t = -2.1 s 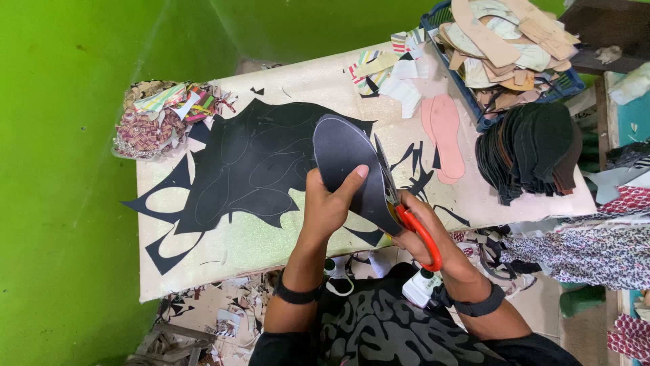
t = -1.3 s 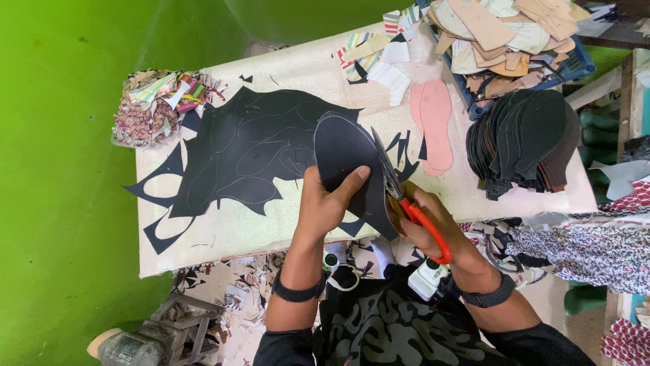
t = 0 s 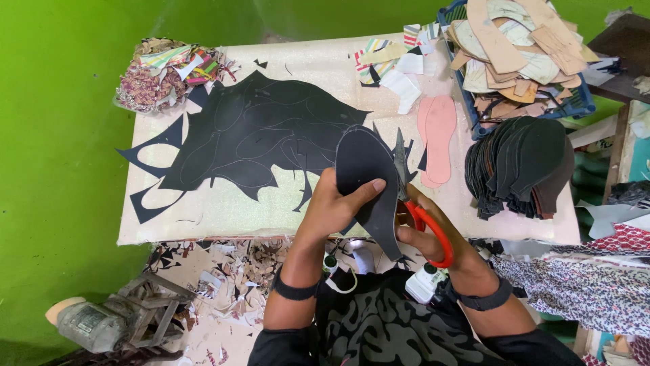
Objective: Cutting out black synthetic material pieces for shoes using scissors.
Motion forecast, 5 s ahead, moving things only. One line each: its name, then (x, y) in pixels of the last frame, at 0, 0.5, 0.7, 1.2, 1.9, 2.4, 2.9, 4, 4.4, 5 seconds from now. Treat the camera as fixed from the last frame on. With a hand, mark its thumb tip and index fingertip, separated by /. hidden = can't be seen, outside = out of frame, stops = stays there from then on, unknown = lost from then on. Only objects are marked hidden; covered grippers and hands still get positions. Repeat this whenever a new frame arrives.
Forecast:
black teardrop-shaped shoe piece: (370, 181) (367, 180) (365, 182) (368, 179) (369, 178) (370, 179) (371, 182) (368, 188) (366, 191) (365, 199)
left hand: (382, 184)/(382, 183) (378, 178)/(379, 176) (376, 168)/(375, 166) (377, 163)/(378, 163) (378, 160)/(378, 159) (380, 161)/(380, 162) (383, 165)/(383, 165) (380, 172)/(379, 173) (379, 175)/(380, 174) (379, 186)/(379, 187)
right hand: (399, 233)/(383, 189) (396, 228)/(386, 194) (391, 228)/(391, 204) (420, 236)/(389, 185) (421, 234)/(387, 187) (421, 241)/(388, 191) (418, 241)/(386, 175) (418, 243)/(391, 200) (423, 237)/(392, 198) (416, 241)/(391, 200)

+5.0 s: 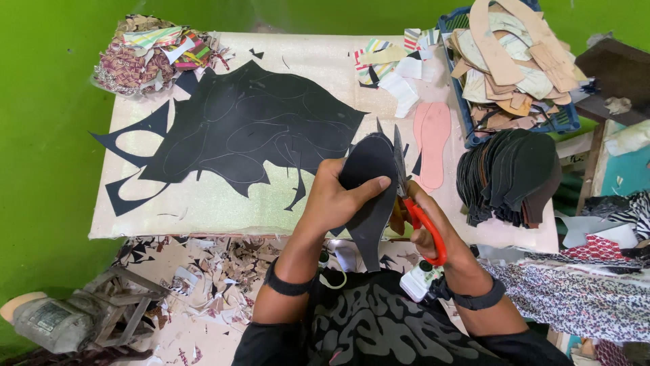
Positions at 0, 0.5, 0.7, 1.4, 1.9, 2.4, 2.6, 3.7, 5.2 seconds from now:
scissors with red and yellow handles: (405, 198) (378, 196) (360, 196) (314, 184) (296, 170) (268, 164) (273, 167) (292, 176) (274, 172)
black teardrop-shaped shoe piece: (370, 194) (339, 189) (319, 189) (274, 182) (251, 172) (240, 170) (238, 173) (243, 182) (239, 185)
left hand: (386, 182)/(384, 182) (345, 158)/(349, 159) (328, 161)/(333, 162) (280, 150)/(288, 152) (255, 139)/(263, 146) (245, 140)/(253, 144) (245, 141)/(253, 142) (258, 147)/(261, 156) (257, 151)/(270, 153)
right hand: (419, 239)/(389, 197) (382, 239)/(370, 201) (363, 236)/(350, 196) (308, 223)/(308, 183) (295, 209)/(298, 173) (253, 197)/(270, 150) (263, 203)/(271, 163) (285, 208)/(293, 183) (266, 208)/(274, 166)

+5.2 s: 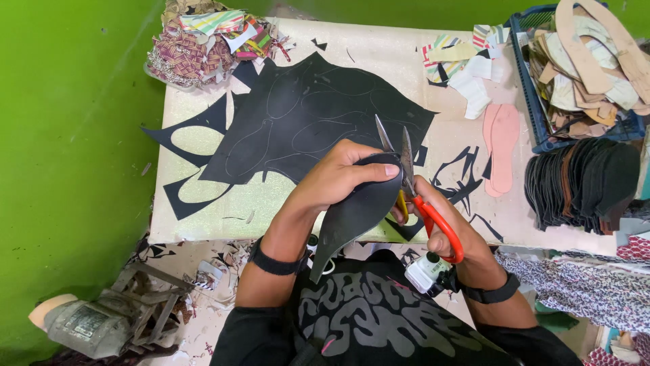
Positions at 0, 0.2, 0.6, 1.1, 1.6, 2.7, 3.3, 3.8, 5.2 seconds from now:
scissors with red and yellow handles: (414, 197) (415, 195) (419, 197) (416, 197) (412, 201) (407, 204) (404, 204) (421, 197) (406, 211)
black teardrop-shaped shoe piece: (361, 205) (358, 205) (357, 206) (350, 206) (345, 206) (344, 209) (342, 213) (352, 211) (345, 221)
left hand: (392, 170)/(398, 172) (391, 170)/(396, 174) (393, 176)/(400, 176) (386, 179)/(389, 183) (381, 184)/(382, 188) (379, 184)/(381, 189) (377, 185)/(379, 191) (384, 180)/(385, 183) (379, 187)/(381, 192)
right hand: (436, 248)/(392, 184) (434, 246)/(389, 187) (438, 243)/(402, 196) (427, 247)/(407, 206) (435, 254)/(395, 203) (426, 255)/(391, 208) (429, 258)/(386, 204) (444, 243)/(399, 199) (424, 265)/(386, 215)

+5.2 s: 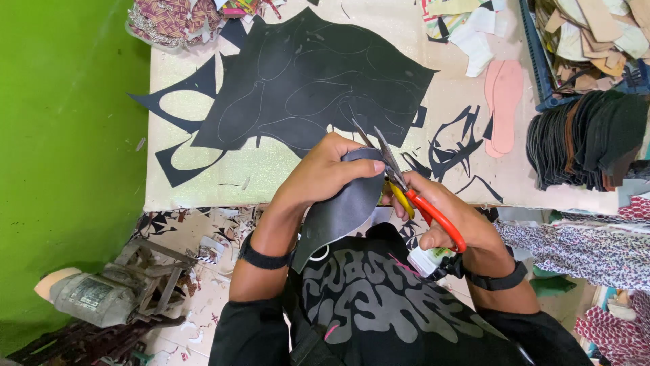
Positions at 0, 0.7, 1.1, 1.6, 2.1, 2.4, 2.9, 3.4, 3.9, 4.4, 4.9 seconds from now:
scissors with red and yellow handles: (407, 191) (410, 194) (411, 194) (429, 184) (475, 171) (516, 164) (592, 148) (597, 139) (492, 132) (429, 139) (468, 130)
black teardrop-shaped shoe piece: (343, 203) (351, 207) (352, 209) (367, 198) (407, 140) (463, 118) (533, 115) (538, 126) (432, 86) (359, 106) (443, 103)
left hand: (378, 167)/(380, 172) (387, 172)/(390, 173) (391, 174)/(395, 173) (399, 164)/(394, 161) (399, 91)/(405, 79) (446, 79)/(445, 50) (508, 92)/(498, 59) (530, 103)/(516, 72) (439, 88)/(426, 84) (365, 113)/(355, 106) (440, 98)/(438, 88)
right hand: (426, 248)/(386, 196) (426, 248)/(399, 204) (424, 249)/(409, 207) (423, 213)/(423, 190) (468, 187)/(460, 174) (486, 185)/(487, 157) (571, 171)/(552, 162) (571, 158)/(575, 150) (485, 148)/(492, 140) (435, 157)/(442, 136) (466, 139)/(461, 122)

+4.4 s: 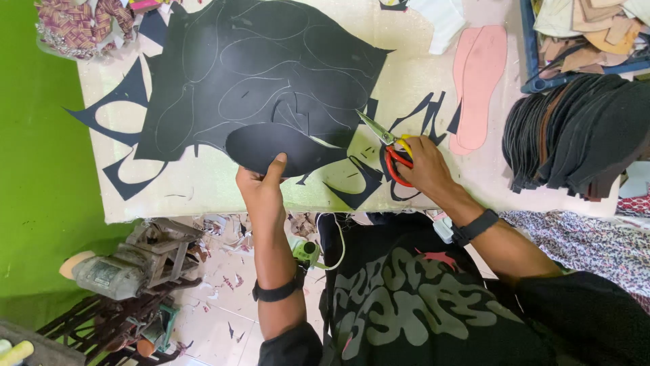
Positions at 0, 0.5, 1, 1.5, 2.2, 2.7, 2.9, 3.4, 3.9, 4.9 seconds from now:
scissors with red and yellow handles: (392, 145) (419, 154) stops
black teardrop-shaped shoe piece: (276, 148) (375, 135) (513, 161) outside outside outside outside (631, 117) (614, 118) (613, 127)
stack of black cut pieces: (571, 132) (571, 132) (571, 132) (571, 132) (561, 109) (555, 113) (559, 114) (554, 119) (552, 123) (566, 132)
left hand: (282, 157)/(273, 147) (362, 137)/(364, 120) (486, 154)/(492, 133) (647, 131)/outside (587, 131)/(569, 77) (602, 154)/(568, 101) (598, 159)/(573, 100) (599, 150)/(590, 92) (580, 143)/(535, 106) (580, 98)/(575, 68)
right hand: (399, 166)/(406, 142) (405, 175)/(400, 153) (510, 211)/(523, 191) (620, 200)/(629, 194) (629, 156)/outside (606, 136)/(646, 108) (599, 138)/outside (596, 133)/(625, 100) (602, 147)/(614, 123) (622, 117)/(623, 93)

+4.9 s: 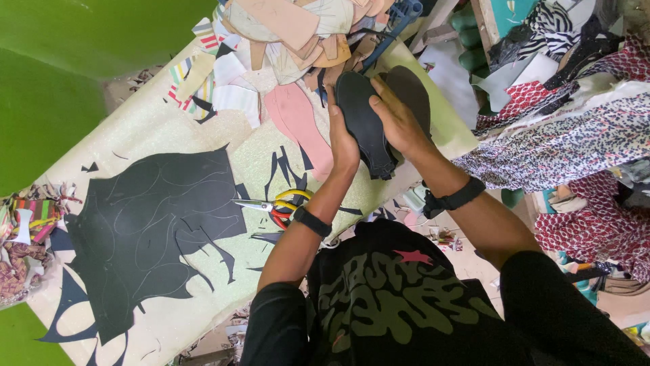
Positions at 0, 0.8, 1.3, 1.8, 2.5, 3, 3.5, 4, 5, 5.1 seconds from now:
scissors with red and yellow handles: (274, 207) (274, 207) (317, 195) (347, 162) (323, 156) (269, 209) (281, 212) (317, 192) (245, 199) (245, 197)
black teardrop-shaped shoe piece: (361, 114) (374, 131) hidden hidden hidden hidden hidden hidden hidden hidden
large black sheet with traced outlines: (148, 226) (148, 226) (148, 226) (171, 204) (168, 206) (164, 206) (159, 209) (167, 204) (173, 182) (170, 180)
stack of black cut pieces: (365, 123) (364, 140) stops
left hand: (334, 106)/(330, 85) (301, 158)/(299, 145) (184, 249)/(186, 244) (201, 243)/(199, 242) (200, 242)/(196, 247) (221, 236)/(222, 234) (222, 237)/(223, 233) (225, 222)/(224, 218) (231, 211)/(231, 212) (230, 209)/(229, 210)
right hand: (375, 99)/(376, 80) (422, 145)/(425, 133) (335, 213)/(332, 195) (365, 174)/(373, 160) (341, 170)/(344, 155) (282, 215)/(292, 217) (298, 221)/(307, 220) (336, 197)/(344, 197) (249, 190)/(272, 209) (247, 189)/(271, 206)

